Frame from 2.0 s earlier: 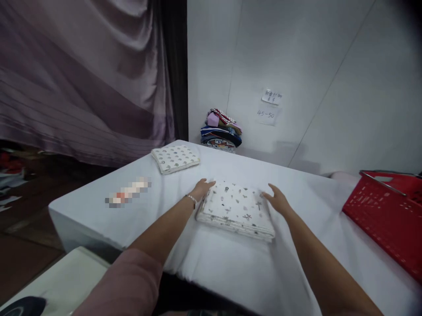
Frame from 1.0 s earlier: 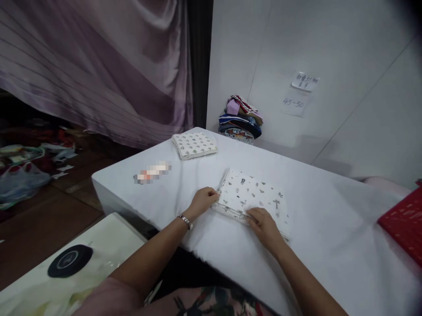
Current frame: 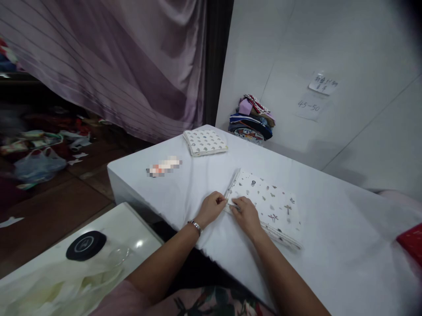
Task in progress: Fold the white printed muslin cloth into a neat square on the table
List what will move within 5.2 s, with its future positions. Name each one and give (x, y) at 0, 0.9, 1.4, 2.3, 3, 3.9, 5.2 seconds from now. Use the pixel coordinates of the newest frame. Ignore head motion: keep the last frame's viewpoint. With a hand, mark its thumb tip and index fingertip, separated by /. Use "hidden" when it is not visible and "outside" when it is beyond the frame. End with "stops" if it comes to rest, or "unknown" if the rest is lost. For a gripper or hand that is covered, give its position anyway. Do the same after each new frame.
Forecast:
left hand: (225, 201)/(224, 204) (224, 201)/(225, 203) (221, 202)/(222, 205) (221, 196)/(222, 201) (239, 180)/(235, 182) (244, 178)/(244, 173) (248, 197)/(246, 187)
right hand: (232, 206)/(230, 201) (229, 205)/(228, 204) (231, 201)/(230, 204) (227, 207)/(225, 205) (227, 210)/(223, 199) (227, 211)/(223, 200) (304, 225)/(299, 227)

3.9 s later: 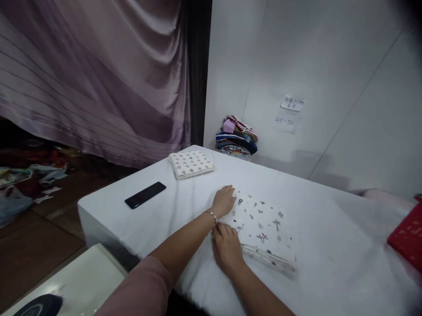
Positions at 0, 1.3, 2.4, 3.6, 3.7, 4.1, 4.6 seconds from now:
left hand: (232, 198)/(232, 192) (238, 218)/(236, 207) (238, 218)/(236, 207) (236, 217)/(235, 208) (236, 217)/(235, 208) (236, 216)/(235, 208) (230, 215)/(231, 209)
right hand: (217, 238)/(211, 226) (297, 244)/(293, 246) (294, 267)/(294, 257) (294, 267)/(290, 254) (291, 265)/(285, 253) (287, 262)/(282, 261) (289, 269)/(281, 266)

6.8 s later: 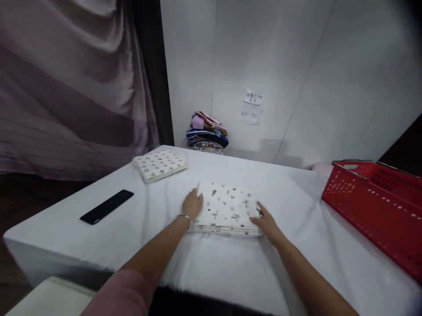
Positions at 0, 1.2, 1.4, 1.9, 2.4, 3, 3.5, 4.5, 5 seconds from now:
white printed muslin cloth: (228, 207) (231, 213) (236, 213) (233, 206) stops
left hand: (202, 195)/(197, 190) (209, 191)/(205, 186) (209, 192)/(206, 188) (206, 190)/(202, 186) (199, 191)/(200, 185) (201, 194)/(206, 187) stops
right hand: (252, 216)/(258, 202) (256, 222)/(256, 209) (266, 218)/(272, 208) (263, 206)/(266, 196) (235, 215)/(231, 212) (213, 236)/(210, 221) stops

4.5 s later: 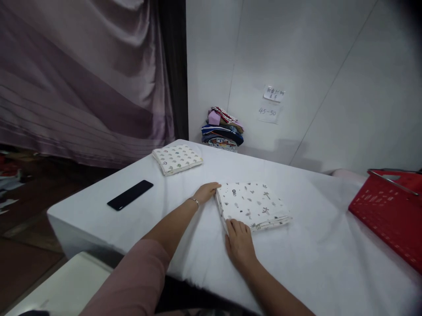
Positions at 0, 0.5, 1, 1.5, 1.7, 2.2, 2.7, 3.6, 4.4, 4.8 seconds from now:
white printed muslin cloth: (251, 205) (251, 205) (249, 203) (250, 202) (250, 203) (246, 206) (248, 206) (272, 214) (270, 211) (268, 215)
left hand: (215, 191)/(222, 186) (214, 191)/(221, 185) (218, 196)/(226, 194) (230, 204)/(235, 198) (232, 214)/(238, 208) (232, 213)/(238, 207) (233, 213)/(238, 207) (250, 214)/(253, 207) (234, 197)/(232, 191) (230, 207)/(229, 197)
right hand: (230, 235)/(226, 221) (230, 234)/(225, 220) (230, 234)/(226, 219) (229, 235)/(226, 220) (234, 243)/(227, 226) (274, 217)/(273, 210) (277, 209)/(278, 205) (265, 223)/(264, 209) (258, 246)/(249, 228) (270, 260)/(255, 239)

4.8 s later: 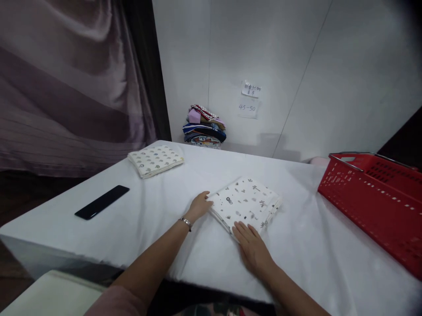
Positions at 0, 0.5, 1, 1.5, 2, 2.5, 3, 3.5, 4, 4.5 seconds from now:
left hand: (210, 202)/(209, 193) (217, 218)/(229, 213) (218, 215)/(227, 213) (218, 219)/(228, 216) (221, 223)/(231, 222) (209, 214)/(218, 210) (207, 214)/(218, 210) (215, 199)/(213, 193) (212, 221)/(212, 208) (221, 224)/(223, 210)

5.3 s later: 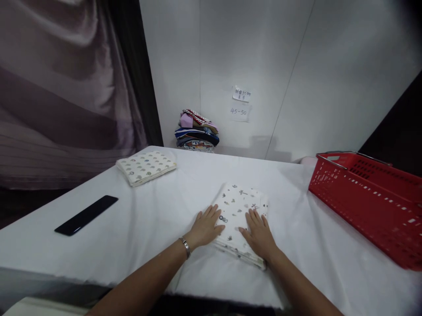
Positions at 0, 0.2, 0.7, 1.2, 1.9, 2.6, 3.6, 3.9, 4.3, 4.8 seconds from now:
left hand: (223, 226)/(222, 211) (227, 223)/(223, 208) (227, 225)/(222, 209) (226, 225)/(222, 209) (227, 224)/(222, 209) (225, 224)/(223, 209) (207, 249)/(227, 234) (223, 244)/(240, 239) (226, 241)/(241, 231) (222, 245)/(240, 230)
right hand: (241, 229)/(246, 214) (240, 229)/(246, 214) (219, 195)/(224, 185) (221, 195)/(226, 187) (240, 199)/(245, 191) (237, 251)/(234, 230) (253, 255)/(236, 239) (250, 255)/(238, 240) (248, 253)/(238, 235) (250, 247)/(239, 234)

